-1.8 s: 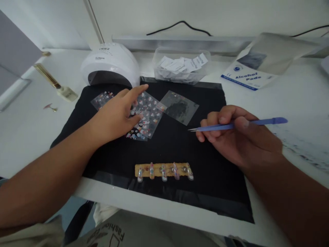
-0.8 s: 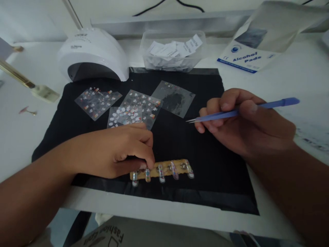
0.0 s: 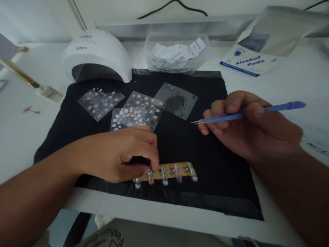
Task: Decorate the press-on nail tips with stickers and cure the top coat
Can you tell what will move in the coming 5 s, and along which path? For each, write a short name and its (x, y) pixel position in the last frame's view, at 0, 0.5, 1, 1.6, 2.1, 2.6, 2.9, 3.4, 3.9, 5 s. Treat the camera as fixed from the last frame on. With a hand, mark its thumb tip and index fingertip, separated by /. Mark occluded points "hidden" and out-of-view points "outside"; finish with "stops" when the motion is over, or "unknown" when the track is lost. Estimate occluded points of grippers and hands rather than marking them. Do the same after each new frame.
blue tweezers: (249, 114) (257, 111) (262, 109) (262, 108) (266, 108) (271, 110) (279, 112) (281, 113) hidden hidden
clear cartoon cat sticker sheet: (101, 103) (101, 103) (101, 103) (101, 103) (101, 103) (111, 99) (110, 100) (110, 91) (166, 151) (210, 136)
left hand: (147, 165)/(156, 175) (149, 165)/(154, 177) (150, 166)/(155, 174) (150, 168)/(155, 177) (154, 167)/(161, 172) (113, 103)/(96, 81) (116, 106)/(101, 78) (114, 102)/(109, 77) (173, 119)/(157, 81) (166, 137)/(184, 119)
right hand: (255, 107)/(236, 113) (259, 101)/(241, 110) (264, 99)/(243, 110) (262, 99)/(242, 109) (262, 97)/(244, 109) (270, 98)/(247, 111) (274, 101)/(250, 114) (279, 101)/(250, 115) unknown

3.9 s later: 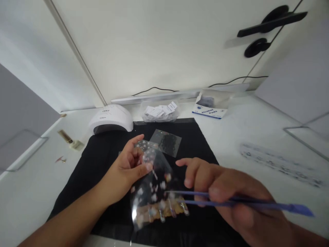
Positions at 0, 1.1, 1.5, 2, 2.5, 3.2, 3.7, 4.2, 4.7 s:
blue tweezers: (239, 202) (221, 196) (222, 197) (225, 198) (223, 195) (216, 196) (216, 187) (215, 161) (214, 157)
clear cartoon cat sticker sheet: (152, 184) (165, 170) (165, 167) (164, 164) (163, 163) (163, 161) (159, 155) (148, 154) (149, 155)
left hand: (152, 161)/(144, 135) (149, 173)/(154, 162) (152, 177)/(153, 161) (149, 178)/(148, 161) (150, 179)/(149, 161) (150, 176)/(151, 158) (148, 166)/(149, 156) (142, 156)/(143, 148) (140, 150)/(142, 152)
right hand: (239, 208)/(212, 200) (214, 201)/(194, 188) (216, 205)/(195, 193) (217, 208)/(194, 197) (215, 203)/(195, 190) (210, 199)/(192, 187) (205, 185)/(190, 180) (198, 152)/(191, 151) (192, 146)/(188, 144)

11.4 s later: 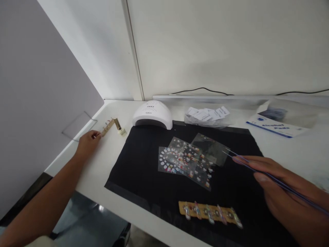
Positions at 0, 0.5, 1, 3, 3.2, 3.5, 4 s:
blue tweezers: (275, 180) (276, 180) (296, 196) outside outside outside outside
wooden strip holding nail tips: (106, 128) (106, 128) (107, 129) (142, 127) (143, 127) (150, 133) (150, 133)
left hand: (102, 136)/(99, 133) (102, 135)/(99, 132) (102, 135)/(99, 133) (138, 129)/(134, 127) (137, 128)/(133, 126) (134, 140)/(129, 133) (147, 119)/(145, 111)
right hand: (251, 170)/(237, 162) (253, 170)/(239, 163) (256, 175)/(247, 170) (297, 205)/(290, 199) (291, 202)/(286, 198) (279, 202)/(285, 204) (278, 192)/(275, 193)

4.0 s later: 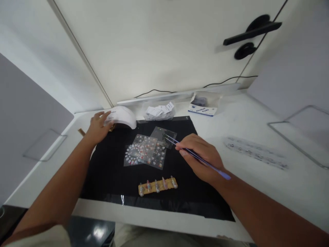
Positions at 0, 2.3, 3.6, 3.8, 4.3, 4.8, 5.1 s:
blue tweezers: (197, 156) (178, 156) (176, 176) stops
cream top coat bottle: hidden (87, 140) (147, 165) (146, 166) (145, 167) (142, 169) (134, 156)
gold brush cap: (82, 132) (77, 133) (156, 156) (156, 158) (155, 159) (163, 153) (161, 162)
left hand: (111, 121)/(109, 114) (93, 139)/(92, 137) (152, 169)/(148, 170) (152, 170)/(146, 171) (154, 172)/(146, 172) (149, 176)/(139, 175) (141, 162)/(133, 165)
right hand: (181, 148)/(176, 148) (174, 152)/(173, 147) (154, 161)/(155, 159) (154, 160)/(157, 160) (154, 158)/(155, 160) (173, 146)/(168, 148) (166, 161)/(167, 164)

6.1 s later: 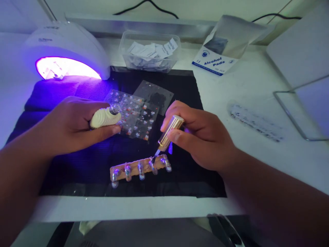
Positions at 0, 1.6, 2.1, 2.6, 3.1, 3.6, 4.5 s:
cream top coat bottle: (105, 117) (105, 119) (104, 120) (105, 121) (105, 121) (105, 121) (121, 144)
gold brush cap: (170, 132) (173, 133) (179, 136) (179, 139) (171, 140) (176, 139) (197, 121)
left hand: (117, 126)/(106, 131) (116, 128)/(115, 131) (116, 127)/(109, 131) (115, 128)/(108, 132) (116, 129)/(111, 132) (114, 129)/(111, 131) (128, 148)/(111, 149)
right hand: (163, 131)/(169, 140) (169, 131)/(170, 138) (170, 135)/(173, 141) (170, 138)/(174, 144) (165, 139)/(171, 147) (168, 140)/(174, 146) (199, 124)/(184, 114)

